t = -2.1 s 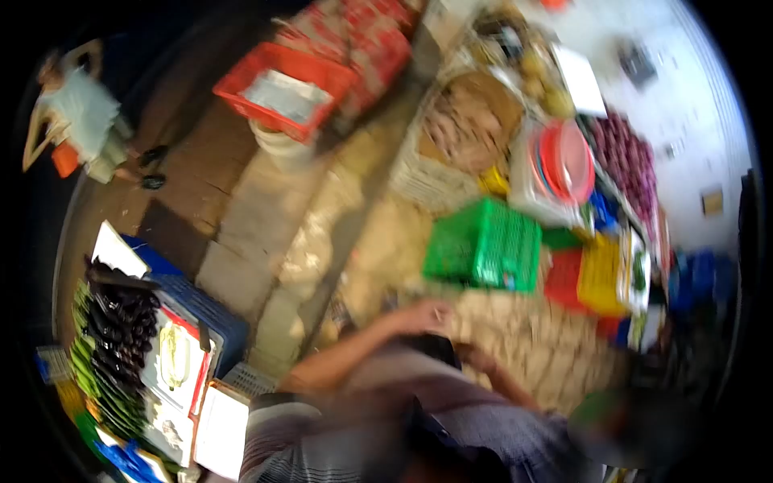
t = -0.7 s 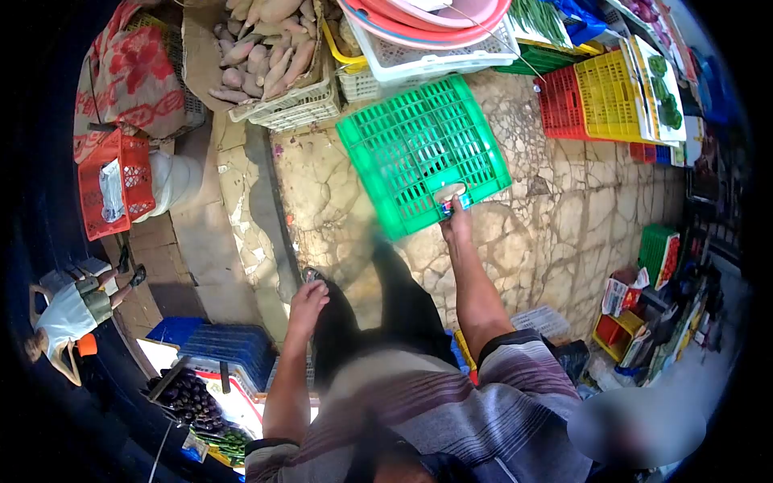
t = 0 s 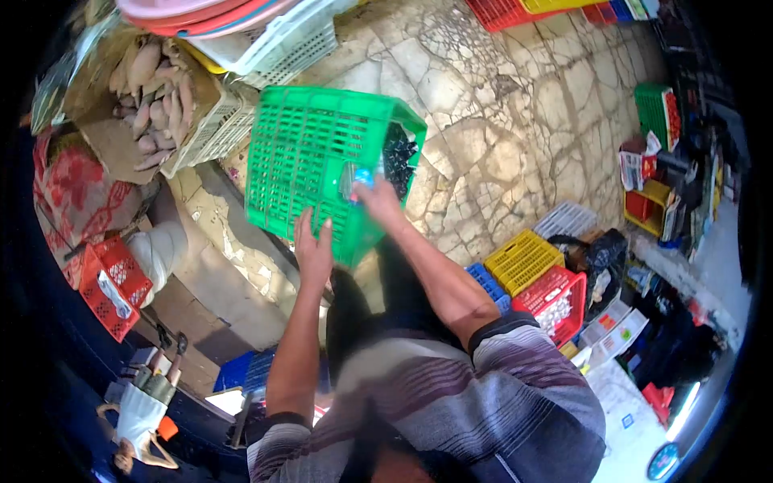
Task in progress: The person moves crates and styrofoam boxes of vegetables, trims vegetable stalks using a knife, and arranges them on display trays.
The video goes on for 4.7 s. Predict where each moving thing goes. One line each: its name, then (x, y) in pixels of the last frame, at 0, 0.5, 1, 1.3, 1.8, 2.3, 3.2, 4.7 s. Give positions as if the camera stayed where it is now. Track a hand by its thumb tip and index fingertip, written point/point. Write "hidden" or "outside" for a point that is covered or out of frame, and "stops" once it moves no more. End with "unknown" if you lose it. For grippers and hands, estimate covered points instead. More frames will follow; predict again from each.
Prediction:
green plastic crate with blue sticker: (332, 171) (320, 167) (314, 159) (311, 156) (307, 157) (303, 157) (286, 172) (306, 166)
orange printed paper flyers: hidden hidden hidden hidden (339, 133) (348, 144) (370, 147) (426, 180)
left hand: (329, 223)/(311, 210) (326, 209)/(295, 193) (322, 206)/(290, 191) (312, 207)/(281, 191) (302, 203)/(276, 191) (296, 207)/(271, 192) (308, 209)/(277, 197) (314, 205)/(282, 193)
right hand: (356, 184)/(361, 187) (342, 181)/(340, 185) (349, 134)/(356, 129) (343, 135)/(346, 135) (343, 142)/(348, 139) (363, 140)/(362, 140) (412, 150)/(409, 139) (457, 180)/(455, 171)

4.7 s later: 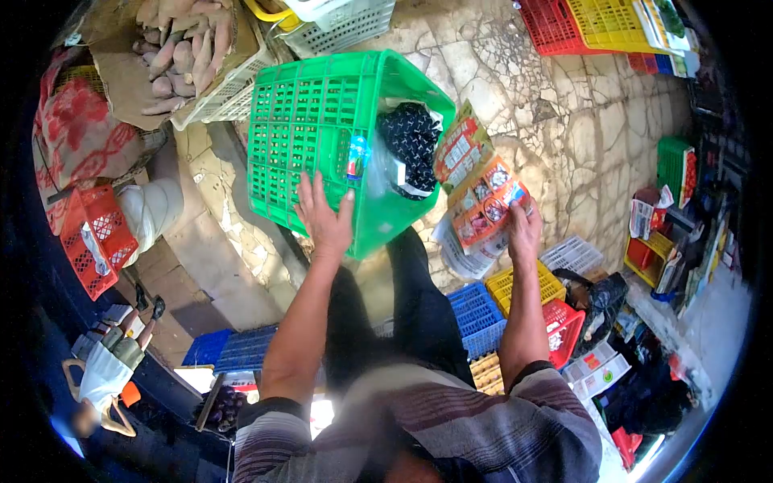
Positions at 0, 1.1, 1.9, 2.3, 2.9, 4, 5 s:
green plastic crate with blue sticker: (344, 147) (426, 120) stops
orange printed paper flyers: (479, 193) (459, 166) (506, 116) (368, 171) (66, 325) (92, 322) hidden
left hand: (352, 195)/(316, 173) (361, 198)/(339, 192) (349, 198)/(344, 196) (233, 329)/(239, 321) (202, 377)/(206, 372) (200, 377)/(205, 370) (183, 336)/(183, 319)
right hand: (514, 202)/(512, 191) (503, 138)/(506, 150) (549, 123)/(555, 108) (363, 150)/(366, 146) (44, 324)/(45, 310) (98, 326)/(99, 320) outside

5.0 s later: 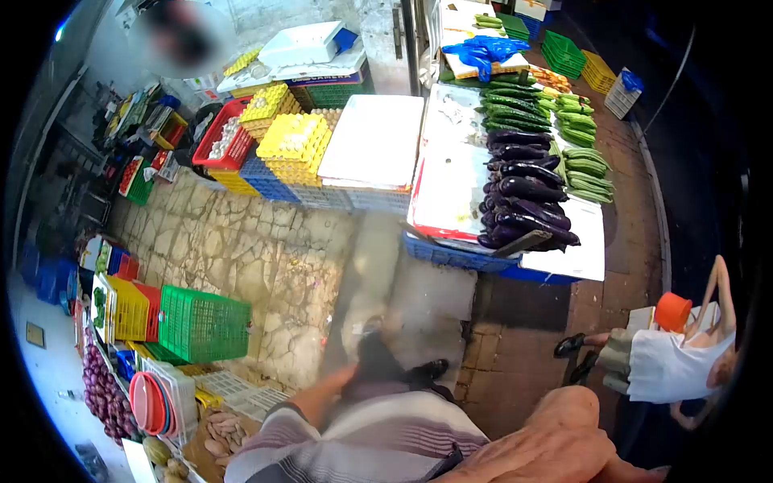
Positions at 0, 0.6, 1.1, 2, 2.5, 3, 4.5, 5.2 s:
left hand: (360, 360)/(367, 365) (349, 351)/(359, 362) (356, 337)/(354, 345) (496, 298)/(487, 305) (538, 324)/(529, 317) (599, 328)/(590, 323) (678, 338)/(669, 341) (661, 274)/(657, 274)
right hand: (639, 442)/(436, 468) (310, 378)/(262, 315) (436, 400)/(434, 399) (549, 415)/(543, 410) (557, 389)/(554, 391) (592, 391)/(584, 394) (660, 396)/(660, 389) (661, 327)/(656, 331)

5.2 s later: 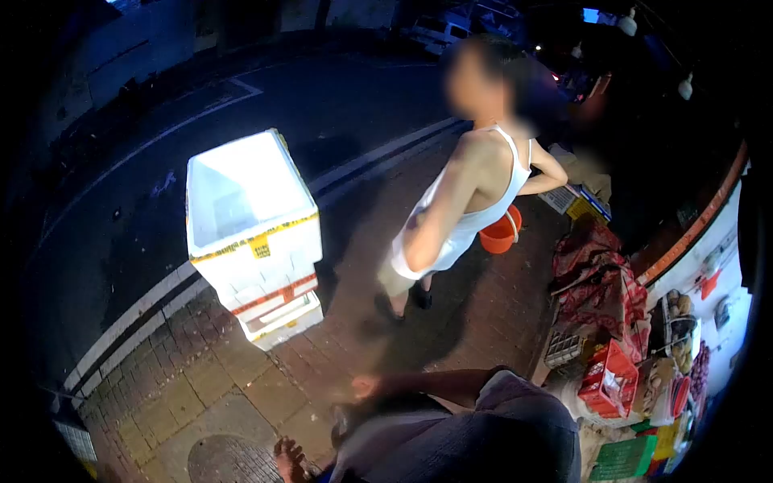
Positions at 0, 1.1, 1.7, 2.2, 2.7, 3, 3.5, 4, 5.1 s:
left hand: (284, 441)/(284, 440) outside/(226, 477) outside outside unknown
right hand: (358, 395)/(355, 387) (179, 352)/(183, 354) (109, 388)/(113, 386) unknown

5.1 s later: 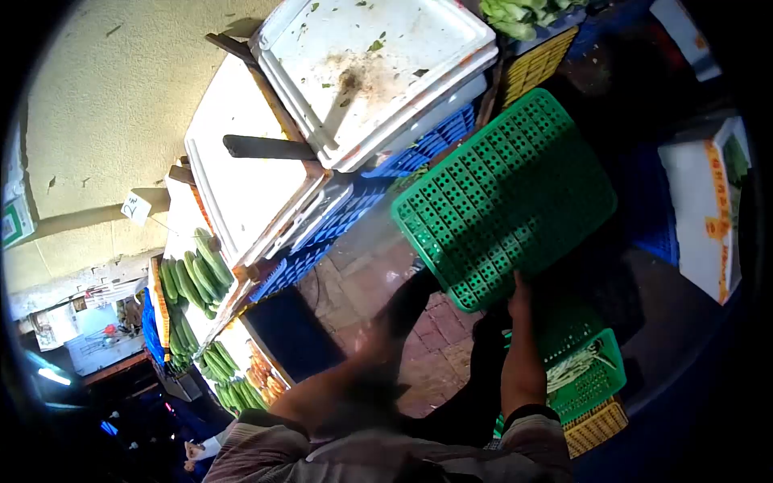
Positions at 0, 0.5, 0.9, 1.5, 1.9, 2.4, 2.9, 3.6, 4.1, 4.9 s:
green perforated plastic crate: (505, 199) (506, 191) (528, 247) (563, 349) (588, 392) (641, 427) (667, 415) (687, 385) (711, 351) hidden
left hand: (403, 345)/(392, 317) (392, 334)/(381, 313) (369, 326)/(363, 308) (384, 305)/(381, 304) (506, 308)/(499, 308) (650, 253)/(646, 250) unknown
right hand: (517, 273)/(515, 272) (528, 259)/(528, 261) (557, 310)/(576, 303) (562, 456)/(579, 447) (565, 480)/(569, 474) outside (655, 466)/(653, 462) unknown

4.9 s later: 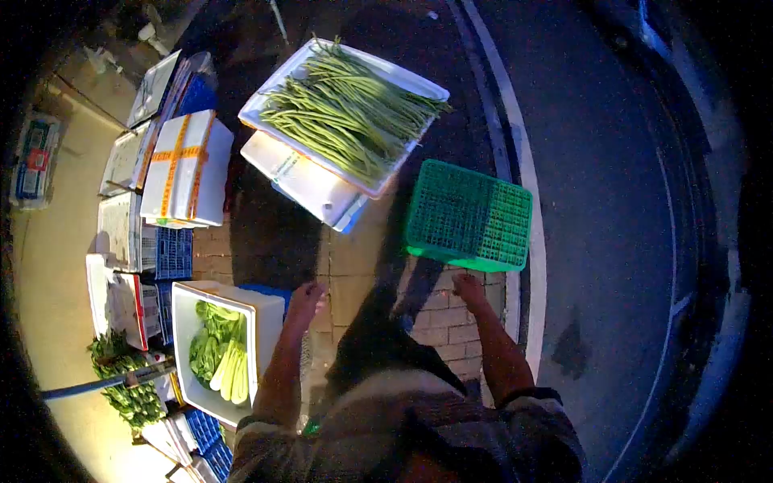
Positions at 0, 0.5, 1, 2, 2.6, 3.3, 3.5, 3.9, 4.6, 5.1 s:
white foam tray of long beans: (344, 114) (346, 119) (346, 120) (500, 144) (469, 172) (457, 174) (460, 164) (467, 158) (422, 150) (422, 150)
white foam box with green tape: (302, 184) (302, 184) (302, 184) (302, 184) (302, 184) (302, 184) (302, 184) (302, 184) (311, 119) (307, 109)
left hand: (319, 287)/(322, 289) (298, 155)/(298, 157) (289, 140)/(290, 151) (476, 197)/(474, 198) (453, 224)/(445, 220) (452, 221)/(443, 217) (468, 214)/(465, 211) (412, 214)/(413, 213) (288, 169)/(286, 177) (295, 152)/(294, 162)
right hand: (454, 277)/(454, 280) (427, 141)/(420, 149) (427, 126)/(414, 130) (579, 168)/(571, 172) (537, 177)/(533, 180) (525, 174)/(522, 176) (528, 153)/(526, 158) (522, 143)/(523, 145) (364, 98)/(359, 107) (359, 80)/(356, 88)

